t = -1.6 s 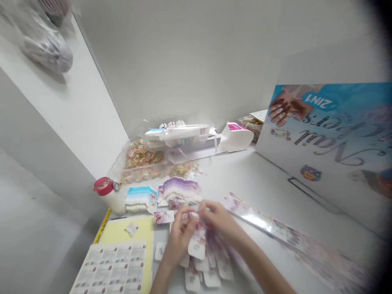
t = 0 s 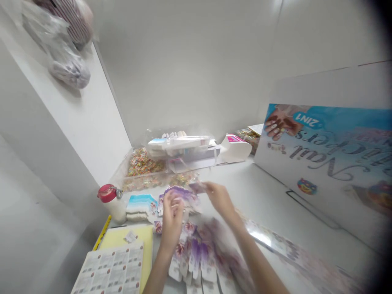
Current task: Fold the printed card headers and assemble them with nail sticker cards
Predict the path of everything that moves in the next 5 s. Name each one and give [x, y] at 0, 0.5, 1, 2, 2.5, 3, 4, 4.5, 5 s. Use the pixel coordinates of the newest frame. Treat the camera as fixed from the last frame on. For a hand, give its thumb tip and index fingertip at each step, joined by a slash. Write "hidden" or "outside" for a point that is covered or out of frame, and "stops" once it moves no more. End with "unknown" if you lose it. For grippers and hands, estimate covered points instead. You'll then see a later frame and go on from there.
purple and white printed card sleeve: [198, 188] [181, 188] [190, 198] [196, 218] [191, 216] [187, 216] [191, 215] stops
left hand: [181, 201]/[174, 191] [182, 189]/[189, 183] [199, 206]/[201, 204] [203, 214]/[195, 196] [197, 213]/[196, 204] [191, 208]/[190, 198] [194, 201]/[187, 196] [193, 201]/[185, 192] [195, 205]/[190, 194]
right hand: [206, 188]/[200, 188] [195, 196]/[195, 194] [197, 200]/[185, 183] [198, 200]/[195, 188] [199, 202]/[199, 203] [195, 205]/[194, 203] [195, 197]/[198, 199] [196, 197]/[200, 204] [194, 197]/[200, 203]

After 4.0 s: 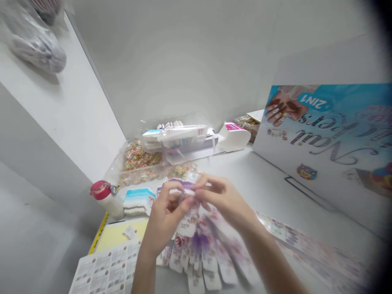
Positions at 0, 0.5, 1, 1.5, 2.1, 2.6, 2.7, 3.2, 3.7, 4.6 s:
purple and white printed card sleeve: [189, 212] [189, 212] [188, 214] [192, 228] hidden hidden hidden hidden hidden hidden
purple and white printed card sleeve: hidden hidden hidden hidden [197, 174] [173, 186] [174, 187] [183, 200] [192, 203] [187, 207]
left hand: [192, 197]/[184, 191] [191, 197]/[182, 186] [193, 201]/[187, 189] [201, 212]/[200, 206] [187, 190]/[183, 184] [166, 179]/[177, 174] [168, 181]/[181, 177] [190, 195]/[190, 191] [198, 205]/[191, 189] [186, 198]/[183, 190]
right hand: [193, 192]/[196, 194] [194, 192]/[199, 200] [192, 192]/[199, 198] [194, 183]/[188, 186] [206, 179]/[200, 169] [186, 186]/[178, 184] [188, 184]/[179, 176] [194, 181]/[193, 196] [194, 197]/[189, 183] [196, 187]/[199, 213]

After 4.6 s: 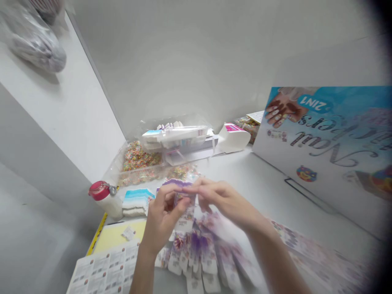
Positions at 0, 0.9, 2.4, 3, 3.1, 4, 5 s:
purple and white printed card sleeve: [186, 208] [205, 227] hidden hidden hidden hidden hidden
purple and white printed card sleeve: hidden [196, 180] [187, 201] [192, 204] [191, 205] [186, 206] [185, 208]
left hand: [185, 199]/[182, 191] [205, 219]/[211, 212] [192, 197]/[194, 199] [198, 210]/[191, 194] [196, 206]/[191, 194] [192, 202]/[185, 186] [191, 200]/[185, 187]
right hand: [196, 188]/[198, 215] [204, 182]/[197, 174] [191, 192]/[196, 200] [192, 195]/[191, 186] [193, 193]/[193, 191] [189, 190]/[194, 193] [191, 189]/[191, 191]

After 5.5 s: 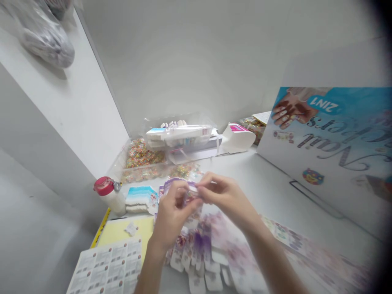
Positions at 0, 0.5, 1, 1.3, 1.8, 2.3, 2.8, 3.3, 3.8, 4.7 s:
purple and white printed card sleeve: [192, 204] [193, 207] [201, 223] hidden hidden hidden hidden hidden hidden hidden
purple and white printed card sleeve: hidden hidden hidden [192, 191] [178, 183] [181, 184] [195, 198] [191, 206] [192, 204] [209, 236]
left hand: [200, 199]/[189, 192] [198, 198]/[193, 192] [199, 225]/[198, 223] [195, 211]/[195, 205] [184, 185]/[185, 181] [185, 189]/[188, 178] [202, 199]/[201, 199] [197, 199]/[196, 193] [198, 200]/[192, 185] [208, 215]/[211, 208]
right hand: [196, 188]/[200, 192] [201, 192]/[201, 206] [196, 199]/[191, 186] [200, 196]/[195, 192] [190, 192]/[194, 186] [190, 188]/[180, 177] [205, 183]/[201, 189] [199, 188]/[197, 193] [197, 191]/[205, 196] [198, 200]/[192, 188]

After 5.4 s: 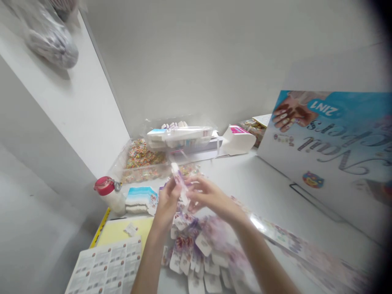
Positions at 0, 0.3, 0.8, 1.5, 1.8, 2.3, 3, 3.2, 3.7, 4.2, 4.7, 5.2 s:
purple and white printed card sleeve: [181, 184] [186, 189] [192, 198] [192, 196] [190, 206] [193, 205] [212, 244] stops
purple and white printed card sleeve: hidden hidden hidden hidden hidden hidden hidden [193, 193] [184, 182] [185, 188] [199, 199] [199, 208]
left hand: [181, 182]/[186, 177] [189, 192]/[194, 182] [198, 194]/[199, 201] [197, 198]/[191, 187] [196, 202]/[196, 195] [198, 203]/[192, 188] [199, 225]/[198, 217] [195, 211]/[195, 204] [187, 190]/[187, 183] [186, 184]/[193, 187] [206, 200]/[203, 206] [206, 204]/[203, 194]
right hand: [186, 194]/[184, 186] [192, 185]/[186, 172] [198, 182]/[203, 198] [197, 188]/[192, 182] [198, 194]/[196, 190] [195, 193]/[202, 197] [194, 204]/[190, 189] [198, 201]/[193, 190] [197, 188]/[194, 177] [190, 186]/[184, 180] [208, 178]/[205, 193] [202, 193]/[199, 184]

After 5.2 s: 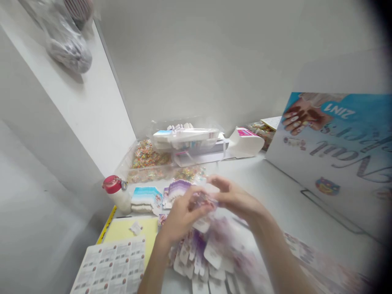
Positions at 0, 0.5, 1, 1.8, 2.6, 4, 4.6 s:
purple and white printed card sleeve: [205, 209] [201, 207] [199, 210] [204, 242] [204, 242] [204, 242] hidden
purple and white printed card sleeve: hidden hidden hidden [193, 183] [196, 197] [203, 213] [216, 240]
left hand: [213, 206]/[209, 195] [206, 201]/[201, 186] [204, 202]/[204, 196] [192, 190]/[196, 195] [199, 198]/[201, 197] [201, 201]/[202, 195] [226, 227]/[225, 224]
right hand: [208, 195]/[205, 185] [204, 190]/[210, 195] [200, 185]/[192, 183] [207, 184]/[207, 170] [202, 189]/[200, 193] [211, 192]/[217, 210] [202, 201]/[195, 192]

